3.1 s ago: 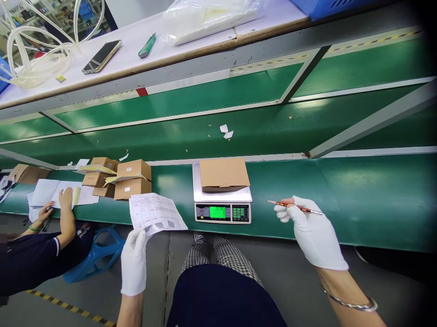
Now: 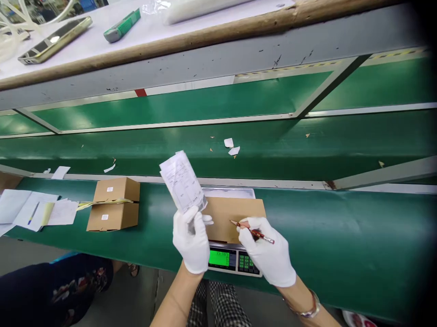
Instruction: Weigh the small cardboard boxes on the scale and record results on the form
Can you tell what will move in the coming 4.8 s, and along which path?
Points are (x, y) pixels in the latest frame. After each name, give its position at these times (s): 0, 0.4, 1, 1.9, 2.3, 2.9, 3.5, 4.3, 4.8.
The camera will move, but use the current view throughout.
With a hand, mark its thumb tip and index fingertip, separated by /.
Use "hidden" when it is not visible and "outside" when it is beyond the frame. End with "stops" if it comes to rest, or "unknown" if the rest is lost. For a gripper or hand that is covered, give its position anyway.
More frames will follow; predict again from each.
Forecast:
white printed paper forms: (183, 183) (195, 179) (195, 179) (194, 178) (194, 179) (197, 202) (179, 219) (169, 228) (136, 220)
red pen: (253, 232) (253, 231) (255, 230) (256, 232) (269, 235) (237, 249) (229, 268) (223, 284) (270, 232)
left hand: (196, 215)/(195, 210) (205, 212)/(207, 206) (205, 211)/(207, 205) (205, 210)/(206, 205) (200, 206)/(202, 204) (191, 245)/(198, 240) (195, 268)/(190, 263) (187, 276)/(188, 272) (130, 250)/(136, 243)
right hand: (244, 225)/(243, 227) (246, 225)/(244, 228) (247, 224)/(246, 226) (248, 224)/(247, 226) (256, 228)/(250, 224) (212, 243)/(214, 230) (208, 260)/(207, 254) (205, 271)/(203, 267) (251, 226)/(254, 228)

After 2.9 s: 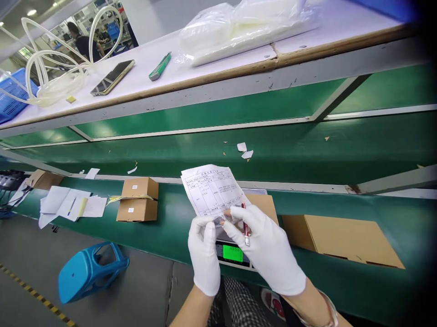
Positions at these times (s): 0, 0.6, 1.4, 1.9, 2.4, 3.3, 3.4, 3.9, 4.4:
white printed paper forms: (213, 191) (199, 204) (191, 210) (165, 203) (172, 203) (132, 240) (129, 238) (165, 236) (172, 233)
red pen: (245, 225) (238, 237) (234, 248) (277, 219) (259, 215) hidden hidden hidden hidden
small cardboard box: (258, 209) (258, 209) (258, 209) (258, 209) (258, 209) (235, 214) (240, 211) (322, 183) (324, 192)
small white label sticker: hidden hidden hidden (253, 216) (243, 214) (244, 211) (251, 208) (331, 186) (330, 190)
left hand: (209, 223)/(215, 220) (212, 240)/(208, 239) (206, 245)/(206, 244) (162, 224)/(166, 220) (165, 224)/(168, 222) (120, 263)/(124, 260) (118, 265)/(122, 263) (162, 258)/(159, 262) (168, 259)/(167, 260)
right hand: (225, 220)/(227, 213) (222, 231)/(222, 229) (220, 240)/(218, 237) (260, 214)/(263, 218) (246, 211)/(250, 215) (247, 225)/(248, 214) (252, 224)/(254, 213) (330, 194)/(340, 184) (358, 263)/(352, 244)

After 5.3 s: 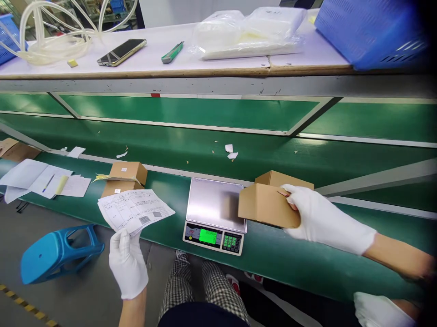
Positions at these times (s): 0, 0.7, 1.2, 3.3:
white printed paper forms: (135, 211) (121, 220) (125, 218) (146, 207)
red pen: hidden (219, 185) (222, 192) (250, 204)
small cardboard box: (272, 205) (216, 199) (219, 200) (224, 197)
left hand: (125, 230)/(128, 229) (111, 239)/(113, 240) (113, 237)/(116, 237) (132, 221)/(133, 224)
right hand: (284, 222)/(300, 212) (221, 211)/(220, 198) (224, 191)/(228, 196) (239, 200)/(239, 201)

